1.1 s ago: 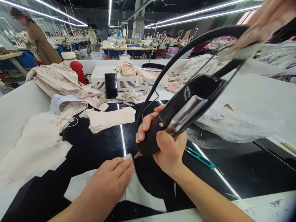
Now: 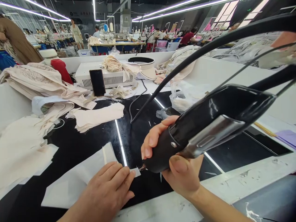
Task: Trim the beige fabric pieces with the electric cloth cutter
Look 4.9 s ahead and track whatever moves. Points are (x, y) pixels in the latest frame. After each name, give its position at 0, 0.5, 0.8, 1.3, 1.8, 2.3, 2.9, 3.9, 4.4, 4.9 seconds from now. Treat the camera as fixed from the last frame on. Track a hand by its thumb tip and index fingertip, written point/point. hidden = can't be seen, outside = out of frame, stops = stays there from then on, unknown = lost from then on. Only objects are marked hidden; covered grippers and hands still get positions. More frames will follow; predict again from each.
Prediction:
black electric cloth cutter: (203, 129) (203, 129) (210, 132) (205, 135) (203, 134) (193, 131) (196, 134) (210, 144) (182, 124) (170, 115)
pale beige curved fabric piece: (84, 175) (84, 176) (84, 173) (84, 172) (84, 171) (90, 175) (86, 174) (86, 174) (92, 169) (119, 153)
left hand: (134, 188)/(134, 172) (135, 191)/(136, 174) (134, 189)/(134, 173) (127, 187)/(132, 175) (124, 187)/(129, 176) (132, 190)/(136, 179) (126, 189)/(132, 180) (125, 189)/(131, 180) (130, 188)/(130, 174) (115, 163)/(115, 163)
right hand: (165, 151)/(164, 122) (150, 151)/(160, 127) (174, 162)/(168, 127) (170, 171)/(165, 130) (169, 159)/(167, 128) (163, 164)/(160, 127) (164, 161)/(162, 127) (170, 176)/(164, 135) unknown

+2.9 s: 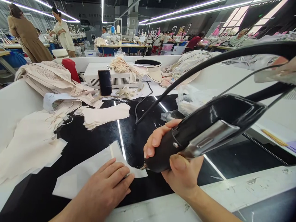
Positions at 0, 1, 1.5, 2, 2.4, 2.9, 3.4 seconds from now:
black electric cloth cutter: (203, 133) (217, 142) (190, 125) (177, 116) (173, 112) (164, 112) (155, 114)
pale beige curved fabric piece: (92, 168) (92, 168) (98, 164) (123, 152) (121, 161) (103, 179) (103, 178)
left hand: (130, 185)/(135, 177) (128, 185)/(135, 177) (134, 184)/(133, 172) (119, 160)/(118, 161) (117, 164)/(119, 169) (123, 164)/(130, 153) (122, 165)/(128, 153)
right hand: (173, 156)/(171, 126) (179, 168)/(173, 133) unknown

